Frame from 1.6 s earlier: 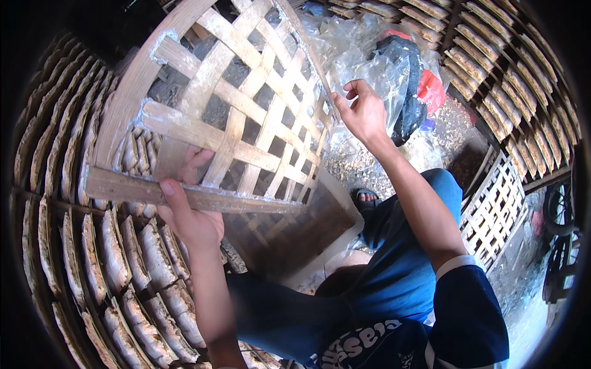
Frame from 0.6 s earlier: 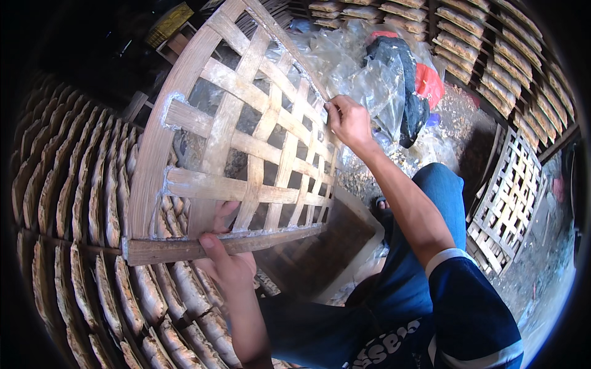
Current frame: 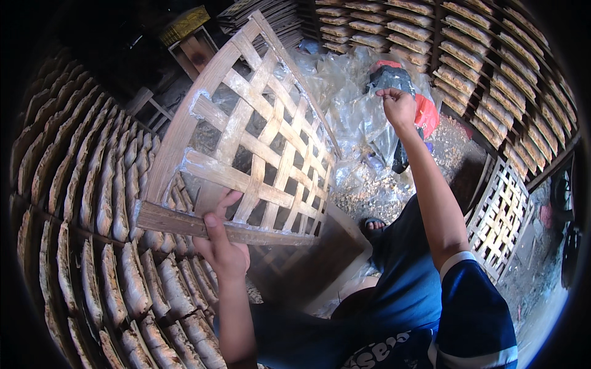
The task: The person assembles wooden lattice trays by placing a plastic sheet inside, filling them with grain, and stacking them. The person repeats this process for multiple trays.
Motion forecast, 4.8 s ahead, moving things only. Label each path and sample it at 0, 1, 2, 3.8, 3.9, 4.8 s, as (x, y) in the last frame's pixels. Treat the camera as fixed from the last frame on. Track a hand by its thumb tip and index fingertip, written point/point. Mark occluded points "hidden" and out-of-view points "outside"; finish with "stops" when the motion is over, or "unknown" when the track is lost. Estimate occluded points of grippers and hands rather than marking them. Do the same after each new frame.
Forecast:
woven bamboo lattice tray: (265, 152) (272, 151) (270, 146) (266, 150) (268, 150) (279, 148)
left hand: (206, 216)/(214, 189) (211, 235)/(215, 201) (203, 221)/(208, 193) (191, 216)/(194, 195) (193, 217)/(195, 195) (211, 223)/(220, 206)
right hand: (384, 99)/(380, 93) (333, 113)/(332, 107) (377, 126)/(382, 100) (370, 119)/(375, 94) (366, 113)/(372, 91) (341, 88)/(349, 86)

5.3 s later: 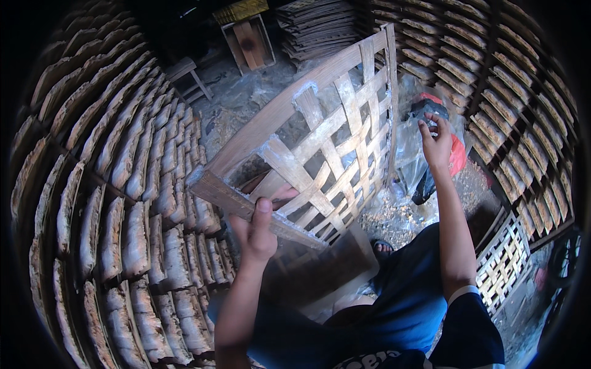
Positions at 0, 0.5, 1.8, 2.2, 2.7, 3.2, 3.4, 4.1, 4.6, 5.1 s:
woven bamboo lattice tray: (328, 155) (334, 164) (351, 155) (352, 155) (345, 150) (333, 150) (330, 150) (322, 151) (313, 152) (272, 144)
left hand: (261, 200)/(274, 181) (297, 208)/(313, 194) (269, 204)/(273, 186) (264, 204)/(268, 183) (256, 200)/(260, 182) (253, 192)/(267, 179) (253, 186)/(267, 176) (251, 191)/(262, 179) (246, 182)/(264, 177) (186, 191)/(196, 173)
right hand: (419, 124)/(426, 116) (337, 122)/(350, 97) (412, 110)/(413, 95) (399, 102)/(401, 88) (406, 92)/(405, 82) (392, 128)/(392, 114) (389, 144)/(389, 132) (389, 142)/(394, 132) (383, 150)/(389, 146) (390, 149)/(391, 140)

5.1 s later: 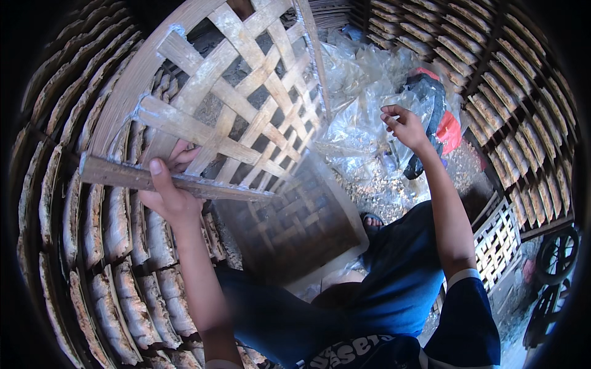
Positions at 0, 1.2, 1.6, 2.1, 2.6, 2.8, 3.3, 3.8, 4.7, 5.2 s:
woven bamboo lattice tray: (245, 106) (282, 187) (283, 196) (281, 198) (279, 196) (282, 194) (284, 200) (276, 201) (279, 205) (281, 208)
left hand: (150, 159)/(166, 141) (253, 243)/(242, 228) (246, 254)/(253, 248) (261, 257)/(264, 251) (263, 259)/(266, 253) (262, 262)/(268, 253) (234, 229)/(233, 235) (235, 230)/(238, 231) (241, 231)/(243, 231) (242, 226)/(243, 227)
right hand: (382, 118)/(383, 110) (334, 157)/(327, 158) (329, 180)/(330, 172) (331, 184)/(331, 177) (329, 194)/(330, 191) (326, 197)/(328, 191) (326, 192)/(328, 183) (300, 224)/(288, 203) (302, 238)/(280, 212) (278, 225)/(268, 210)

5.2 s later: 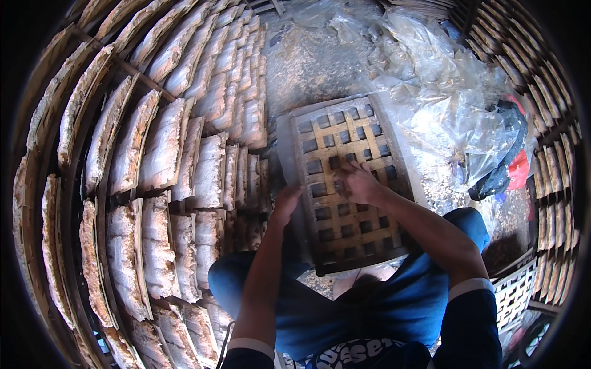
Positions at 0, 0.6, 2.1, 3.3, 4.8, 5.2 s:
left hand: (300, 186)/(299, 186) (304, 186)/(302, 185) (305, 185)/(303, 188) (281, 146)/(275, 147) (316, 153)/(310, 145) (324, 157)/(317, 150)
right hand: (341, 197)/(335, 177) (315, 191)/(311, 184) (320, 223)/(318, 217) (327, 198)/(328, 188) (417, 180)/(418, 171) (403, 190)/(402, 180)

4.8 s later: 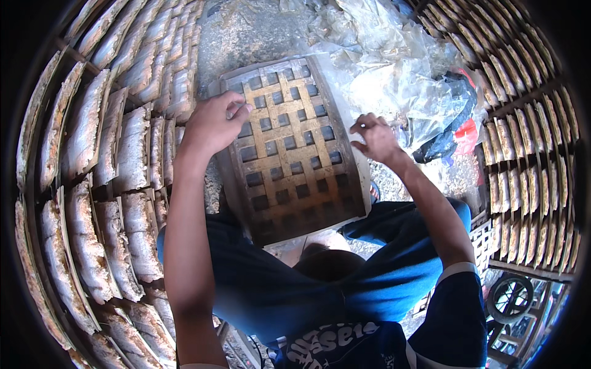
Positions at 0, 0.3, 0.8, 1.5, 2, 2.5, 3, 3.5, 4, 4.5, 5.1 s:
clear plastic sheet: hidden hidden hidden hidden hidden (402, 112) (417, 114) (424, 111) (410, 101) (427, 70) (489, 120)
left hand: (248, 107)/(241, 101) (257, 112)/(249, 106) (252, 110)/(244, 105) (248, 108)/(241, 103) (257, 112)/(249, 106) (249, 114)/(242, 108) (239, 102)/(234, 94) (229, 110)/(229, 99) (237, 105)/(234, 92) (282, 95)/(277, 75) (501, 112)/(502, 73)
right hand: (361, 139)/(361, 130) (345, 150)/(343, 140) (356, 132)/(351, 129) (347, 110)/(347, 97) (342, 127)/(339, 118) (341, 112)/(337, 103) (415, 135)/(423, 140) (433, 122)/(447, 122) (443, 114)/(446, 116) (470, 64)/(469, 68) (521, 94)/(513, 81)

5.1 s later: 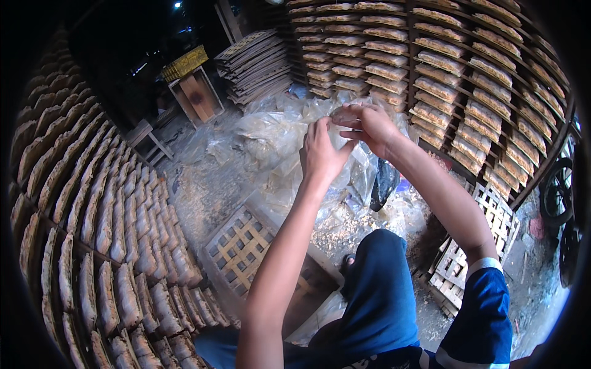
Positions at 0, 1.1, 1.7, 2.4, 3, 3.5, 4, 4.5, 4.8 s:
clear plastic sheet: (340, 166) (334, 168) (319, 196) (347, 187) (349, 191) (347, 196) (352, 187) (365, 179) (378, 170)
left hand: (352, 143)/(327, 117) (320, 128)/(324, 122) (323, 146)/(324, 147) (316, 143)/(318, 147) (354, 159)/(353, 157) (358, 159)/(349, 154) (352, 186)/(346, 183) (371, 159)/(365, 155) (344, 202)/(337, 200)
right hand: (351, 110)/(341, 108) (356, 139)/(356, 130) (334, 164)/(341, 159) (403, 195)/(408, 190) (378, 173)/(376, 164) (361, 171)/(356, 136) (383, 136)/(392, 127) (384, 135)/(386, 130) (412, 96)/(416, 97)

